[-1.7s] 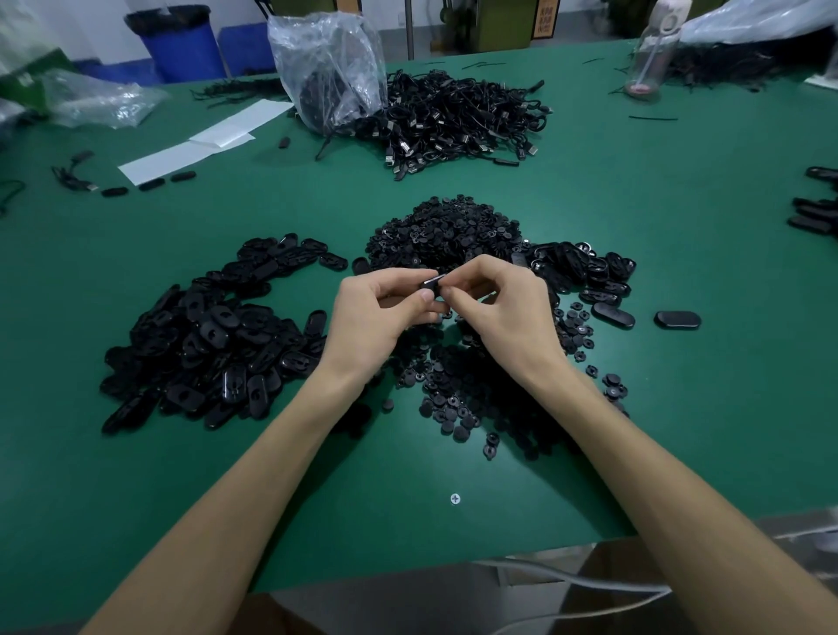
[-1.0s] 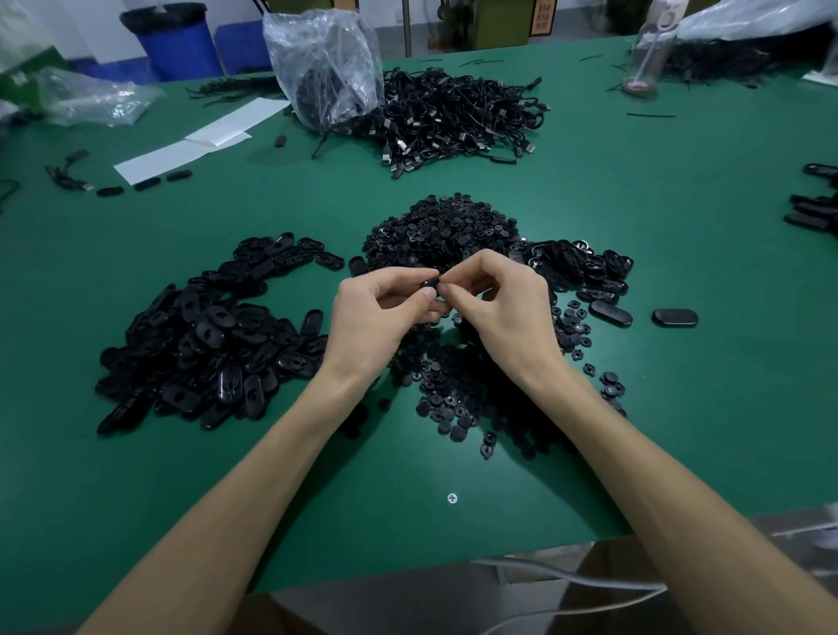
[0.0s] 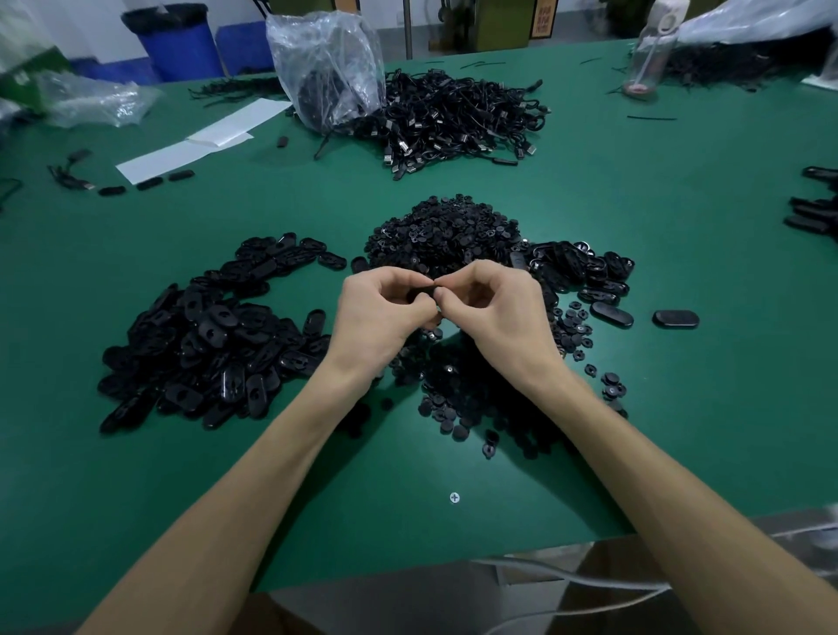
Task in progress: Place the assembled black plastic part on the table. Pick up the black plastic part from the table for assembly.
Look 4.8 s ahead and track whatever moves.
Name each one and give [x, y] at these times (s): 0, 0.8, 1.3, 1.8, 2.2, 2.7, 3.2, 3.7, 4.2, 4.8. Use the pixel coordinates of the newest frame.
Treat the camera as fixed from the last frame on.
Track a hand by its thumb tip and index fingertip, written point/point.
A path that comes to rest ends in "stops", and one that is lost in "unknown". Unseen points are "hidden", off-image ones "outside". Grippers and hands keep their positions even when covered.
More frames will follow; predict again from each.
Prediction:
black oval plastic shell: hidden hidden hidden hidden [321, 266] [391, 279] [393, 281] [400, 287] hidden hidden
small round black button: hidden hidden hidden hidden hidden [468, 265] [453, 268] [454, 272] [443, 277] [443, 279]
left hand: [430, 302]/[433, 289] [429, 297]/[429, 283] [310, 290]/[275, 294] [348, 297]/[319, 314] [351, 257]/[339, 269] [409, 281]/[416, 272] [399, 265]/[419, 271] [399, 258]/[432, 263] [336, 248]/[340, 247] [303, 289]/[274, 296]
right hand: [442, 295]/[439, 292] [446, 287]/[442, 285] [597, 261]/[585, 249] [479, 280]/[488, 261] [464, 298]/[473, 298] [474, 268]/[472, 267] [463, 267]/[454, 265] [456, 275]/[458, 274] [448, 287]/[448, 275] [447, 291]/[447, 280]

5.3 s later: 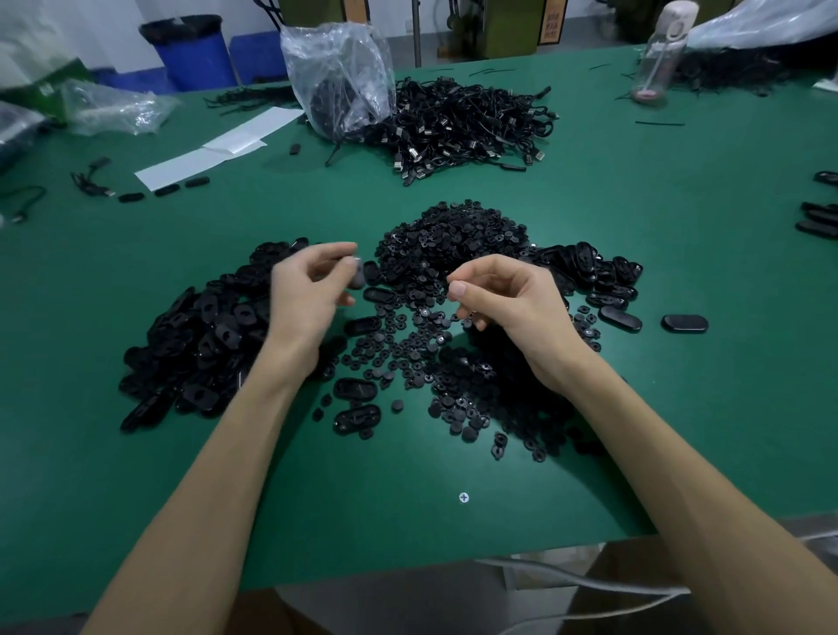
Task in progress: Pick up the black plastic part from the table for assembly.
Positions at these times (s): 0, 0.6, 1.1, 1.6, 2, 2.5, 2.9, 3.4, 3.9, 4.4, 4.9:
black oval plastic shell: [355, 274] [431, 284] [439, 275] [439, 283] [444, 287] [453, 285] [445, 291] [452, 278] [447, 287] stops
left hand: [348, 262]/[354, 249] [419, 277]/[416, 280] [427, 282]/[416, 282] [428, 292]/[421, 282] [430, 283]/[428, 285] [443, 291]/[435, 289] [444, 304]/[444, 286] [441, 292]/[442, 277] [441, 299]/[438, 286] stops
right hand: [454, 291]/[454, 286] [461, 284]/[457, 279] [459, 285]/[456, 279] [459, 290]/[458, 285] [453, 293]/[467, 285] [457, 291]/[470, 279] [456, 297]/[453, 291] [453, 284]/[468, 271] [459, 285]/[459, 290] stops

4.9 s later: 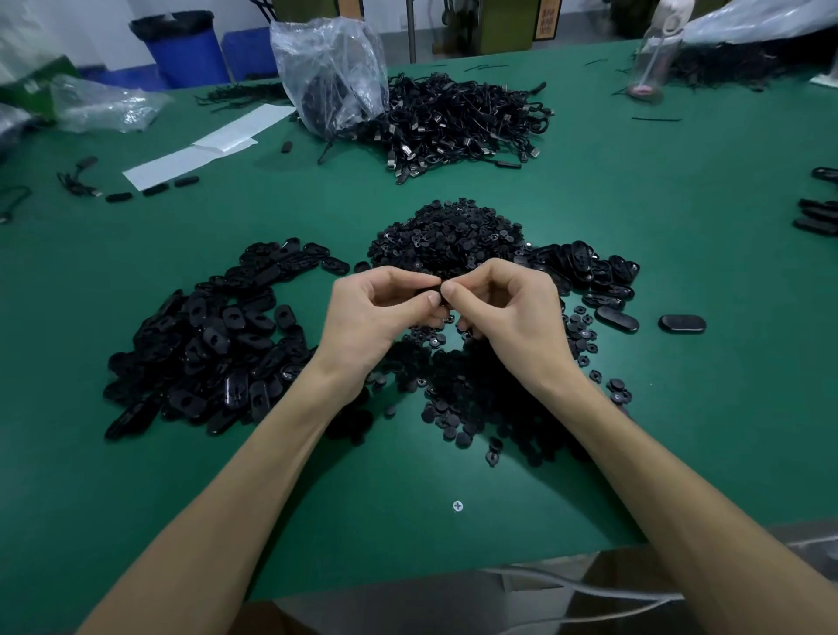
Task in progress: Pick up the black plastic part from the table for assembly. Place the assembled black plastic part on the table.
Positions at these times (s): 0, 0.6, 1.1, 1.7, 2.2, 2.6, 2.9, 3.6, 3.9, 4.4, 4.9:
black oval plastic shell: hidden hidden hidden [386, 292] [402, 280] [403, 278] [411, 286] [416, 294] [424, 294] [433, 290] [431, 290]
small round black button: hidden hidden hidden [453, 313] [456, 277] [453, 292] [450, 292] [447, 282] stops
left hand: [434, 301]/[432, 287] [289, 294]/[274, 280] [267, 299]/[278, 309] [395, 283]/[414, 274] [411, 275]/[435, 273] [412, 273]/[435, 264] [420, 275]/[434, 265] [410, 272]/[428, 278] [417, 274]/[426, 277] [422, 277]/[427, 276] [437, 309]/[435, 274]
right hand: [447, 289]/[451, 297] [566, 247]/[565, 248] [518, 264]/[519, 257] [449, 310]/[464, 312] [459, 280]/[459, 275] [455, 304]/[455, 286] [453, 301]/[451, 288] [458, 286]/[446, 271] [453, 287]/[444, 280] [452, 283]/[449, 275] [452, 288]/[455, 281]

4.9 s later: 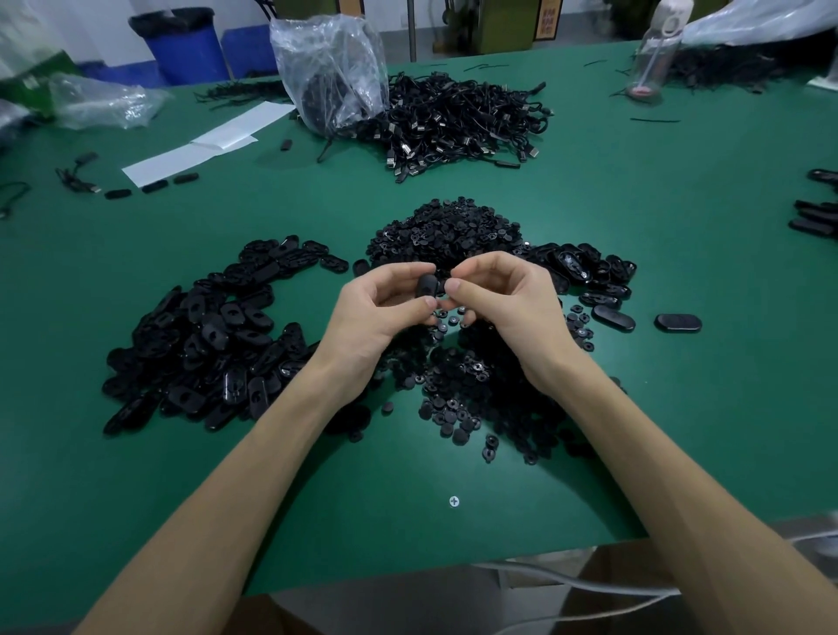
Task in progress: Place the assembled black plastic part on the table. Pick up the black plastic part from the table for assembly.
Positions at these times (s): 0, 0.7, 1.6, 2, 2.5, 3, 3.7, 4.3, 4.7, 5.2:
black oval plastic shell: [429, 288] [437, 300] [440, 284] [438, 296] [441, 292] [567, 262] hidden hidden hidden hidden
black oval plastic cover: [334, 263] [334, 263] [334, 263] [334, 263] [334, 263] [334, 263] [335, 276] [403, 283] [434, 293] [433, 288]
left hand: [435, 307]/[433, 272] [444, 321]/[444, 286] [432, 295]/[435, 279] [429, 304]/[439, 286] [435, 300]/[438, 282] [297, 294]/[292, 272] [326, 282]/[334, 262] [382, 269]/[392, 271] [419, 284]/[429, 278] [417, 280]/[427, 275]
right hand: [450, 286]/[453, 279] [449, 304]/[450, 298] [456, 276]/[444, 265] [448, 296]/[447, 295] [455, 290]/[454, 290] [563, 255]/[566, 251] [526, 265]/[531, 254] [452, 313]/[466, 314] [465, 276]/[475, 283] [464, 279]/[474, 285]

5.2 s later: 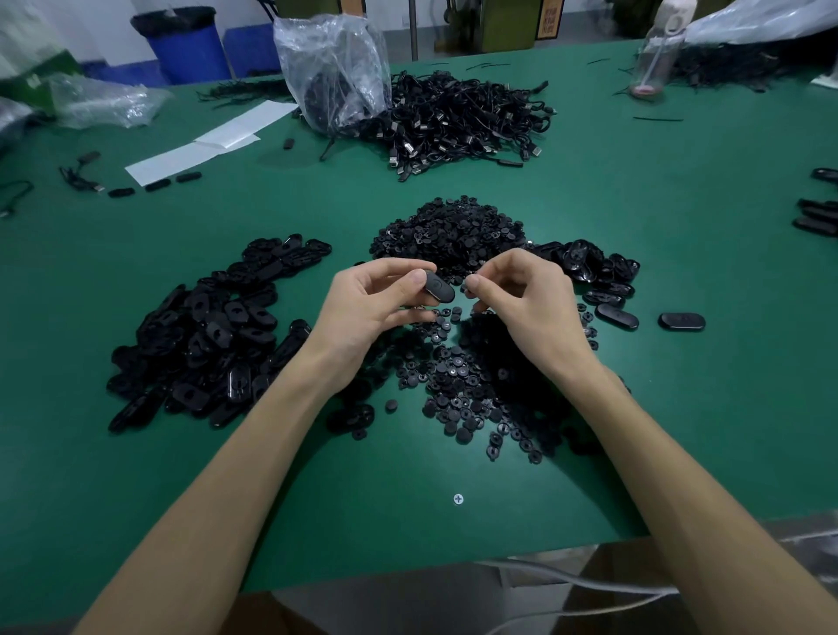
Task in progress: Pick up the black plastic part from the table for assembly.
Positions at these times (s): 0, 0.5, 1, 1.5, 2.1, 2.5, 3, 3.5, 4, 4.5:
black oval plastic shell: hidden hidden [306, 281] [438, 284] [577, 267] hidden hidden hidden hidden hidden
black oval plastic shell: hidden hidden hidden hidden hidden hidden [408, 323] [419, 338] [428, 327] [435, 343]
left hand: [420, 279]/[431, 274] [335, 276]/[337, 265] [305, 276]/[304, 267] [422, 289]/[415, 277] [345, 289]/[343, 292] [347, 340]/[332, 347] [421, 313]/[431, 314] [437, 320]/[447, 326] [422, 323]/[438, 300] [431, 336]/[458, 339]
right hand: [468, 277]/[477, 284] [469, 295]/[474, 290] [468, 298]/[470, 298] [460, 285]/[457, 279] [573, 262]/[574, 259] [551, 251]/[555, 254] [476, 347]/[491, 321] [509, 357]/[509, 357] [529, 350]/[516, 342] [547, 339]/[538, 340]

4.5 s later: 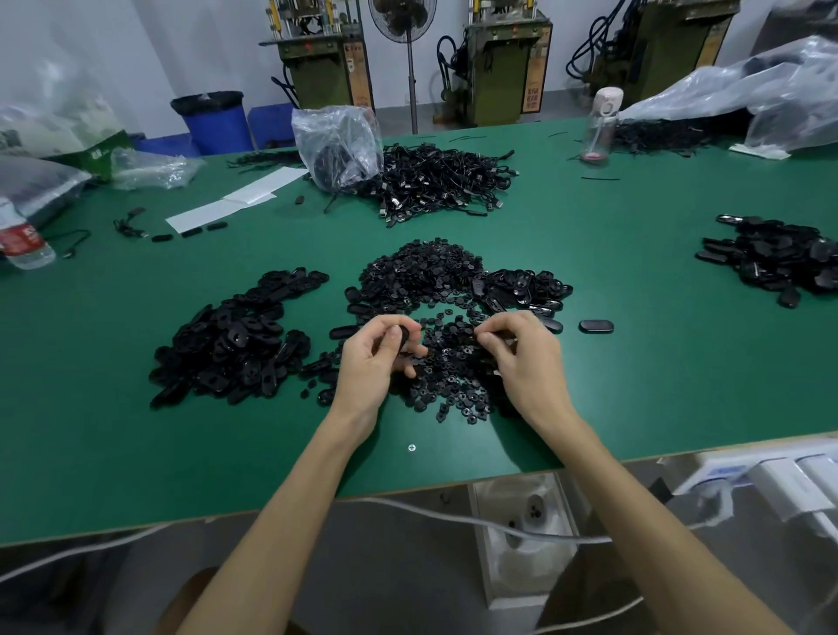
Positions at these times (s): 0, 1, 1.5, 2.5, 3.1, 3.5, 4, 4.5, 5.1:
black oval plastic shell: [399, 336] [424, 342] [436, 346] [434, 340] [442, 340] [446, 340] [444, 353] [435, 347] [438, 345]
left hand: [396, 331]/[416, 333] [411, 349]/[428, 326] [428, 352]/[436, 330] [424, 337]/[426, 327] [427, 339]/[422, 343] [432, 344]/[428, 346] [439, 351]/[430, 350] [437, 357]/[427, 338] [439, 359]/[438, 341]
right hand: [484, 334]/[476, 334] [477, 348]/[468, 334] [446, 354]/[448, 336] [441, 353]/[448, 338] [445, 351]/[462, 338] [448, 351]/[458, 342] [452, 354]/[454, 346] [448, 351]/[438, 342] [449, 342]/[441, 329]

